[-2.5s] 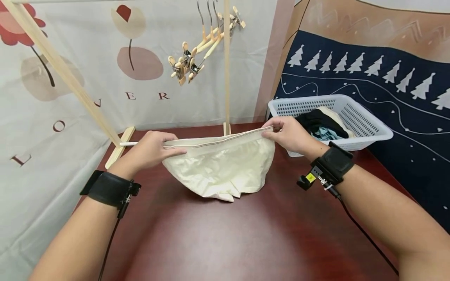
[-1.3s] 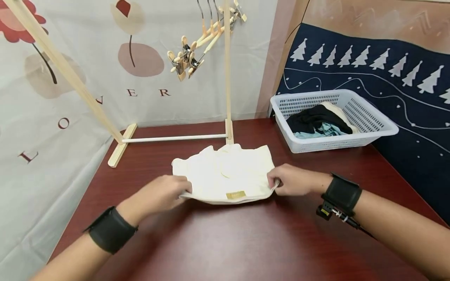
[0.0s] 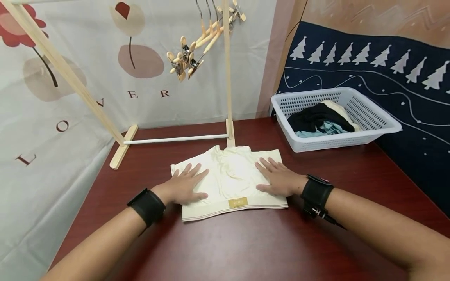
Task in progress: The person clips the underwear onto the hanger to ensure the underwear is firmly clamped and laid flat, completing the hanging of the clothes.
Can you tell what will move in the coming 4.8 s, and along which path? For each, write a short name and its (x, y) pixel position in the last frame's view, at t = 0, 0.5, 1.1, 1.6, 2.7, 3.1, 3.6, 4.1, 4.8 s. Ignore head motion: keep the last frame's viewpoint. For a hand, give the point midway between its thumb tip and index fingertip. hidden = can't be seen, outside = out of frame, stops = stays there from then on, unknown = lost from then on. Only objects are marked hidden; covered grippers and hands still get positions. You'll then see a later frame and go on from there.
cream boxer briefs: (229, 181) (230, 179) (230, 179) (230, 179) (230, 179) (230, 179) (230, 179) (230, 179) (224, 162)
wooden clip hanger: (202, 35) (202, 35) (203, 35) (195, 29) (172, 143) (217, 174) (245, 196) (243, 212) (243, 214)

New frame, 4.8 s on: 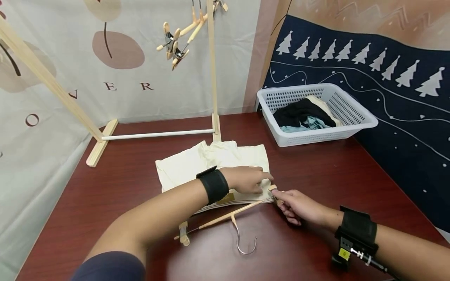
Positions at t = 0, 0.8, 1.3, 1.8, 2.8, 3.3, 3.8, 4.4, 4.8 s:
cream boxer briefs: (211, 162) (212, 160) (212, 160) (211, 158) (212, 159) (217, 182) (216, 173) (213, 172) (211, 172)
left hand: (268, 188) (268, 190) (268, 186) (267, 185) (268, 188) (230, 173) (172, 204) (171, 213) (167, 214)
right hand: (281, 203) (282, 206) (279, 209) (276, 207) (273, 208) (262, 213) (201, 226) (190, 226) (185, 229)

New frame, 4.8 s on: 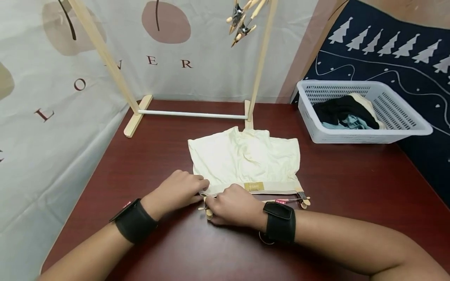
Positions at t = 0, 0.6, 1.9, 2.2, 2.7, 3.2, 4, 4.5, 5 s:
cream boxer briefs: (245, 161) (245, 160) (245, 158) (240, 166) (247, 164) (246, 163) (189, 135) (112, 47) (122, 57)
wooden clip hanger: (259, 203) (258, 200) (256, 203) (257, 200) (257, 202) (254, 199) (177, 103) outside outside
left hand: (200, 195) (198, 193) (202, 198) (213, 201) (223, 203) (217, 197) (143, 124) (53, 9) (70, 12)
right hand: (216, 212) (214, 201) (224, 197) (249, 149) (270, 65) (261, 61) stops

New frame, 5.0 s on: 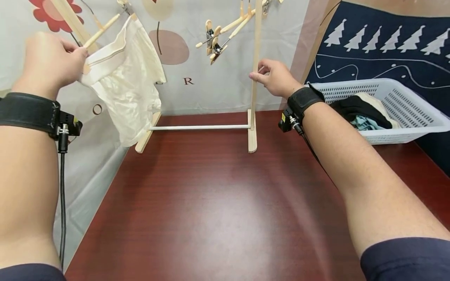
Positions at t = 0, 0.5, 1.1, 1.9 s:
left hand: (80, 50) (89, 32) (257, 162) unknown
right hand: (256, 73) (256, 71) (348, 92) unknown

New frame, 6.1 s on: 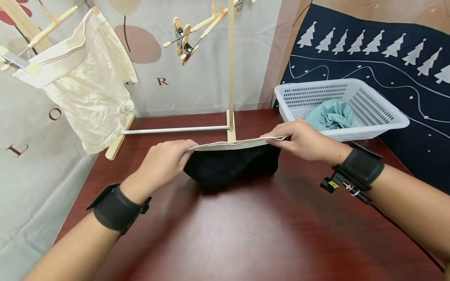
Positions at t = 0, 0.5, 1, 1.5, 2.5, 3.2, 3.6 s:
black boxer briefs with cream waistband: (231, 162) (224, 136) (225, 127) (231, 164) (233, 173) stops
left hand: (197, 149) (184, 113) (189, 131) (200, 197) (198, 209) (196, 195) (160, 67)
right hand: (267, 141) (262, 113) (268, 124) (272, 181) (276, 201) stops

